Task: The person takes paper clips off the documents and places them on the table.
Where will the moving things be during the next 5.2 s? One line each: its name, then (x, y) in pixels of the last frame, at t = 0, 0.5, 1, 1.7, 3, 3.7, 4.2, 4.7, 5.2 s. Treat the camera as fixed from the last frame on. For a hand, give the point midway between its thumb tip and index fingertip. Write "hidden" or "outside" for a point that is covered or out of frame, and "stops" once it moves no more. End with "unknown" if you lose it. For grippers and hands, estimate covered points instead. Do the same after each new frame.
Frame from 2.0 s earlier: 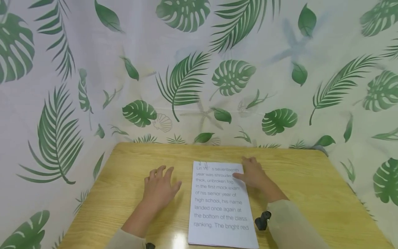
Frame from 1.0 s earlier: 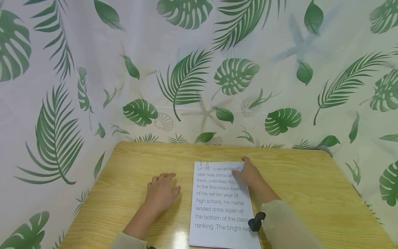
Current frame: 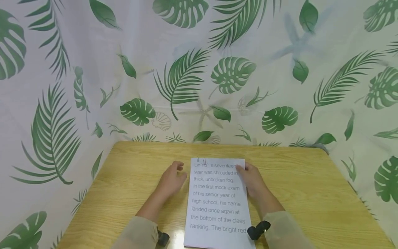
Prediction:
small paper clip: (198, 160) (195, 162) (195, 164) (193, 164) (188, 165) (183, 164) (177, 165) (176, 166) (176, 169)
left hand: (192, 164) (199, 159) (202, 160) (202, 160) (198, 160) (192, 160) (187, 163) (186, 165) (186, 167)

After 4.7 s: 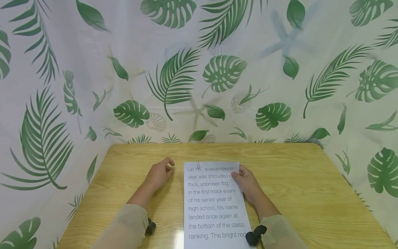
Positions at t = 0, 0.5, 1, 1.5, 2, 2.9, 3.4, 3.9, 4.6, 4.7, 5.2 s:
left hand: (182, 165) (182, 167) (182, 167) (182, 167) (181, 164) (193, 156) (202, 158) (206, 159) stops

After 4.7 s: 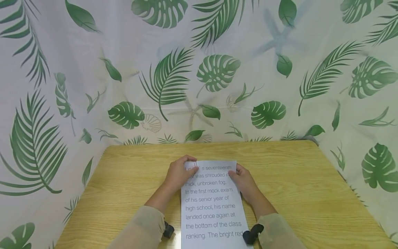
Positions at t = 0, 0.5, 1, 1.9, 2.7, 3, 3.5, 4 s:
dark red paper clip: (195, 164) (194, 164) (192, 164) (186, 162) (179, 160) (176, 160) (172, 160) (170, 164)
left hand: (204, 161) (203, 161) (201, 160) (195, 158) (188, 157) (186, 157) (182, 157) (181, 161)

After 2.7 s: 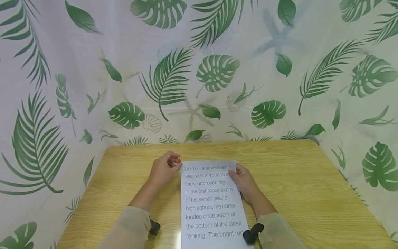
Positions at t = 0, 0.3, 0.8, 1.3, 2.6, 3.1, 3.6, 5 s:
dark red paper clip: (179, 160) (177, 159) (172, 160) (171, 164) (172, 171) stops
left hand: (188, 157) (187, 157) (182, 157) (181, 161) (183, 169) (182, 169) (183, 168) (177, 165)

